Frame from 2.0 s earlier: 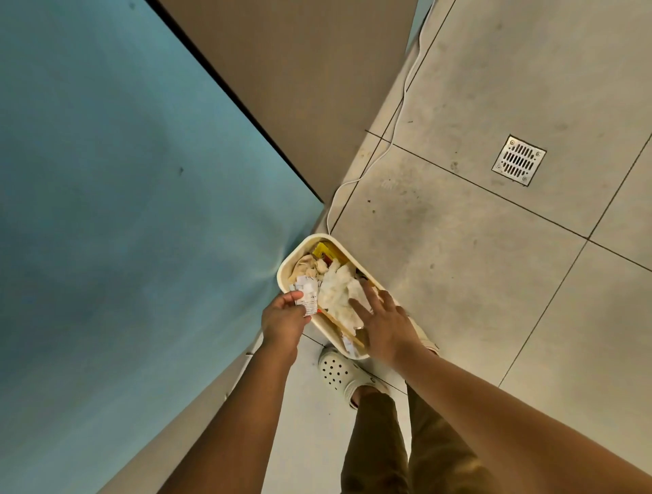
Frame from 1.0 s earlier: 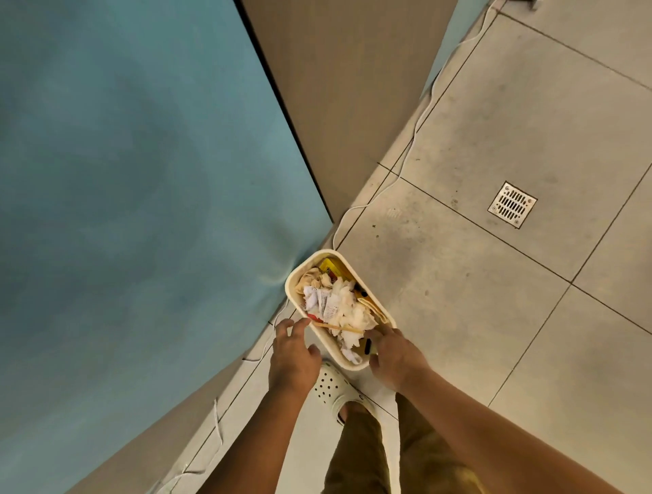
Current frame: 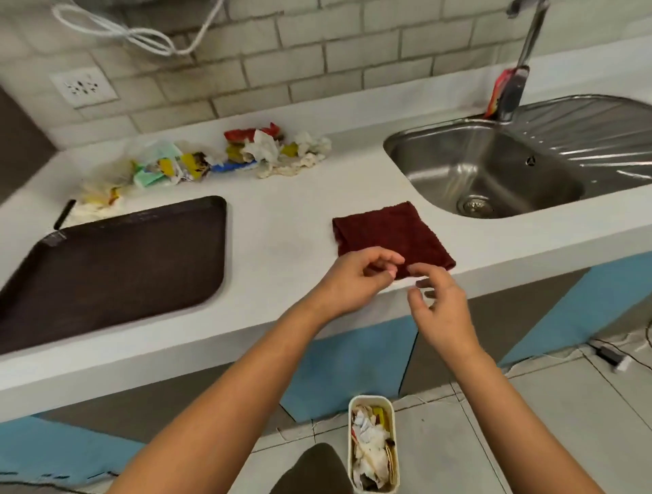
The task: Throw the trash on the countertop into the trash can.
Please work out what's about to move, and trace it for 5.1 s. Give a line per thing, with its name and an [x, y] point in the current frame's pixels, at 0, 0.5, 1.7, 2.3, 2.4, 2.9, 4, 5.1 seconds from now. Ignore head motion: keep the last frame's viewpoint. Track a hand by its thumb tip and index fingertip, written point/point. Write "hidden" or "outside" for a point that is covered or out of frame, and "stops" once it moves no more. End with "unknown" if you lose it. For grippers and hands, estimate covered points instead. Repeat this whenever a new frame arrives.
crumpled white tissue: [262, 148] [262, 148] [269, 148] [235, 145] [226, 150] [212, 137] [341, 359] [371, 416]
crumpled stained tissue: [298, 164] [298, 164] [284, 167] [284, 173] [287, 178] [288, 179] [389, 331] [381, 445]
left hand: [390, 276]/[403, 264] [264, 203]/[273, 194] [259, 149]/[266, 129] [225, 145]/[226, 138] [217, 149]/[219, 142] [208, 140]/[210, 134] [329, 366]/[334, 358] [361, 418]/[362, 409]
right hand: [409, 287]/[404, 266] [329, 217]/[319, 209] [282, 165]/[292, 167] [287, 174]/[281, 167] [290, 176]/[285, 170] [293, 176]/[285, 168] [385, 335]/[379, 322] [392, 454]/[392, 448]

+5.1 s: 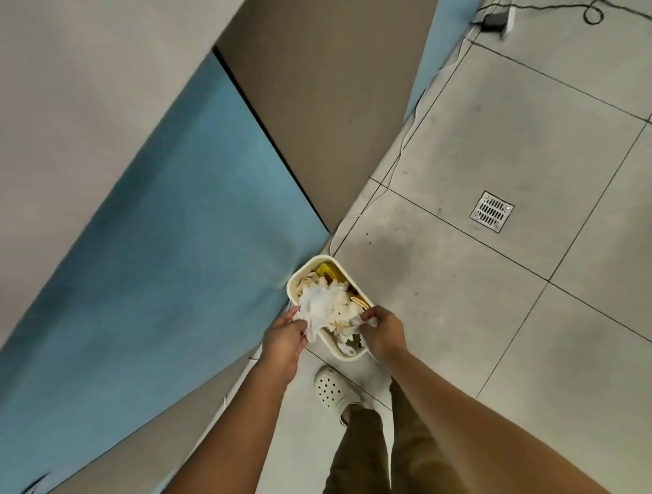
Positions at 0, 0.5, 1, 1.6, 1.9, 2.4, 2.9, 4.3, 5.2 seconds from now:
crumpled white tissue: [317, 305] [328, 287] [326, 301] [326, 301] [326, 301] hidden hidden hidden hidden
left hand: [306, 324]/[301, 309] [325, 298]/[310, 290] [311, 331]/[311, 318] unknown
right hand: [365, 325]/[362, 319] [347, 320]/[347, 304] [356, 345]/[349, 339] unknown

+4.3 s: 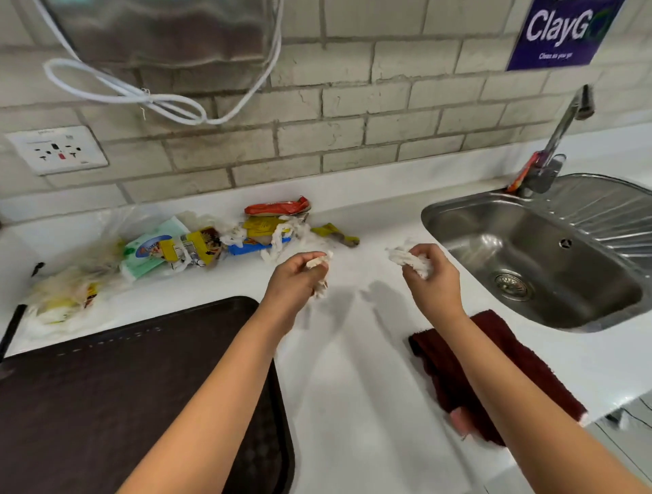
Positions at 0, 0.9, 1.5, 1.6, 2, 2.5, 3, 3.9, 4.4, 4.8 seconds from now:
small cream tissue wad: [319, 275] outside outside outside outside outside outside hidden hidden hidden
white tissue wad: [410, 260] outside outside outside outside outside outside hidden hidden hidden
left hand: [325, 264]/[328, 256] outside outside outside outside outside outside outside [475, 426]/[485, 410] [337, 335]/[344, 323]
right hand: [409, 267]/[408, 254] outside outside outside outside outside outside outside [524, 403]/[519, 390] [423, 336]/[416, 327]

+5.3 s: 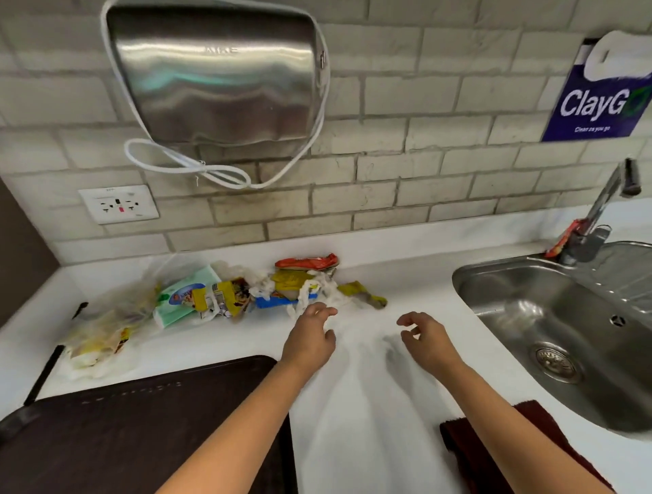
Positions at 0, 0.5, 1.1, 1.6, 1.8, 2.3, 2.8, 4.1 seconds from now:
long crumpled white tissue: [321, 292] [317, 291] [331, 320] [320, 314] [311, 300] [328, 330] [421, 379] outside
small torn yellow wrapper: [362, 293] [352, 289] [381, 289] [396, 305] [401, 310] [411, 332] [497, 389] outside
left hand: [329, 326]/[338, 305] [333, 312]/[332, 293] [339, 325]/[331, 307] [322, 314]/[322, 301] [305, 306]/[310, 289] [323, 335]/[326, 316] [432, 402]/[422, 372] outside
right hand: [404, 330]/[395, 323] [367, 305]/[351, 292] [389, 306]/[382, 299] [412, 328]/[400, 314] [413, 332]/[404, 320] [421, 346]/[414, 332] [516, 413]/[517, 396] outside

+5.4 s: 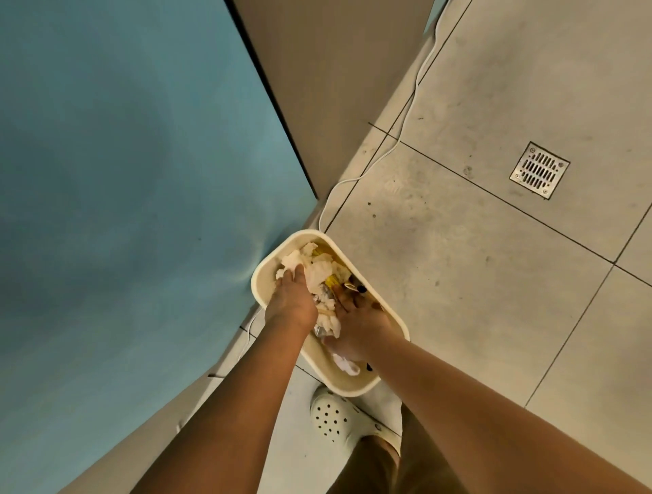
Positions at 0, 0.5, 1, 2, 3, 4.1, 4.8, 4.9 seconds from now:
long crumpled white tissue: [303, 268] [301, 295] [301, 295] hidden hidden hidden hidden hidden
small torn yellow wrapper: [337, 288] [348, 317] [348, 317] hidden hidden hidden hidden hidden
left hand: [302, 302]/[297, 260] [268, 398]/[271, 337] unknown
right hand: [324, 335]/[332, 289] [372, 449]/[347, 402] unknown

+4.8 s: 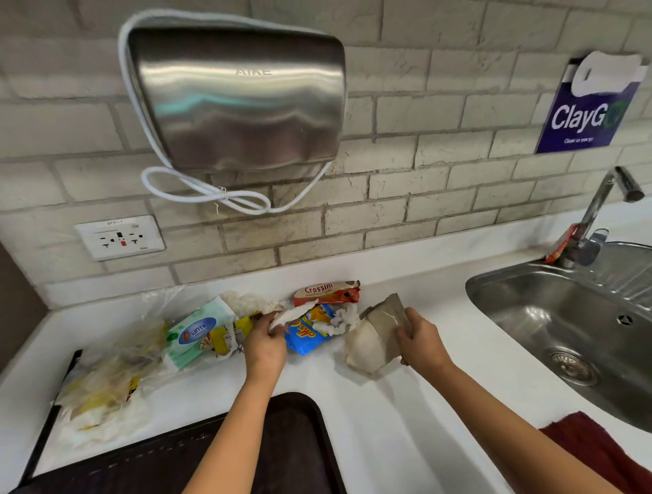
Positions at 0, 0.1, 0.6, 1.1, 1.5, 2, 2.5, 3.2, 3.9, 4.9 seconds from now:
large yellow and brown paper wrapper: [377, 335] [389, 346] [442, 349] [611, 485] outside outside outside outside outside hidden
white tissue strip: [292, 314] [292, 315] [374, 323] [570, 465] outside outside outside outside outside hidden
left hand: [275, 327]/[275, 315] [274, 327]/[273, 313] [359, 340]/[362, 321] [523, 471]/[544, 457] outside outside outside outside outside outside/[425, 478]
right hand: [405, 329]/[402, 333] [417, 339]/[411, 341] [487, 355]/[479, 352] outside outside outside outside outside outside outside

